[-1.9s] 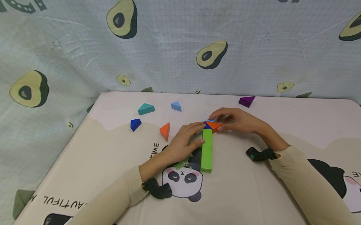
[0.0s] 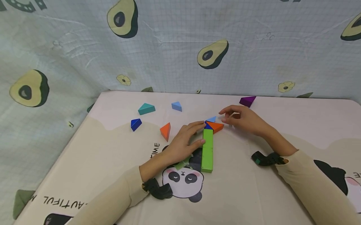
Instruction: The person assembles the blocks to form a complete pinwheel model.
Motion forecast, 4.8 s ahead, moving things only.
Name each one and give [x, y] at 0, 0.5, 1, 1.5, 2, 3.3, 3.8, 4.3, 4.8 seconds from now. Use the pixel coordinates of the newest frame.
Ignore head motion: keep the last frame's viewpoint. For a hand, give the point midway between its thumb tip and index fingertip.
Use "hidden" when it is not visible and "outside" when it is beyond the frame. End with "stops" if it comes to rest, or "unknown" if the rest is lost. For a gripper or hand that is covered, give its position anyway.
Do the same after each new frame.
right hand: [219, 118] [221, 125] [219, 126] [219, 126] [219, 122] [208, 118] [208, 118] [212, 110] [233, 97]

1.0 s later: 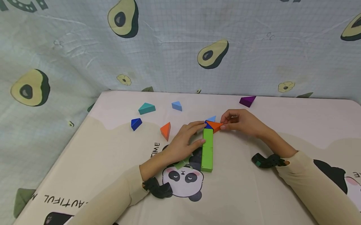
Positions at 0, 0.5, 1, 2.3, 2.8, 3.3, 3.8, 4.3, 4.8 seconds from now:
left hand: [203, 133] [204, 133] [203, 133] [203, 133] [203, 133] [204, 133] [206, 136] [208, 140] [208, 140]
right hand: [219, 126] [219, 126] [219, 122] [208, 118] [208, 118] [212, 110] [233, 97] [245, 96] [247, 98]

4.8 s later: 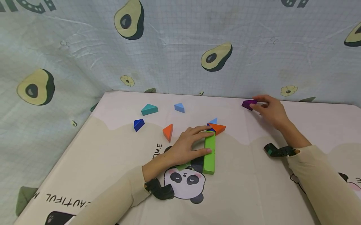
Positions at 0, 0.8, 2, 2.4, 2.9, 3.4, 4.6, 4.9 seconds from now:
purple triangular block: [249, 104] [239, 103] [213, 112] [211, 114] stops
right hand: [249, 101] [239, 100] [212, 109] [209, 111] [208, 112] [207, 113] stops

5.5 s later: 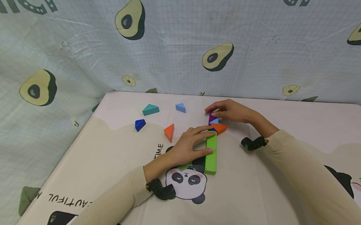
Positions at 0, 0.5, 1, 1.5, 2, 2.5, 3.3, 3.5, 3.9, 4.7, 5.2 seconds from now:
left hand: [212, 142] [212, 142] [209, 136] [208, 136] [208, 136] [208, 136] [204, 127] [193, 111] [181, 103] [178, 107] [180, 107]
right hand: [207, 114] [207, 113] [212, 115] [211, 115] [211, 116] [211, 116] [213, 122] [211, 124] [212, 123] [210, 125] [210, 126]

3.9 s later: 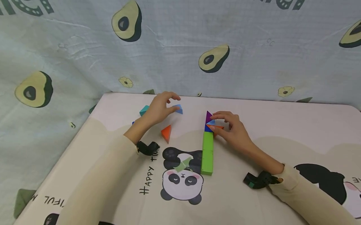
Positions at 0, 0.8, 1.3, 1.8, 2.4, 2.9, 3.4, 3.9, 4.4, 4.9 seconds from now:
light blue triangular block: [179, 109] [178, 109] [179, 109] [181, 108] [200, 118] stops
left hand: [178, 104] [175, 108] [177, 108] [180, 108] [200, 119] [200, 119] [200, 120] [200, 121] [202, 122] [200, 118]

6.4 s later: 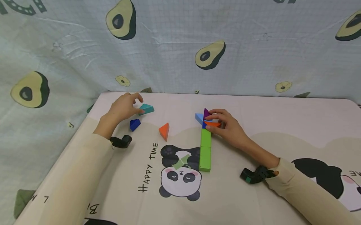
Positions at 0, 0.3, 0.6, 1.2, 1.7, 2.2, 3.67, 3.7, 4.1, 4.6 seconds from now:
teal triangular block: [147, 109] [147, 109] [147, 109] [151, 106] [163, 106] [182, 114] [195, 119] stops
left hand: [141, 107] [141, 108] [143, 108] [147, 107] [161, 107] [180, 115] [193, 118] stops

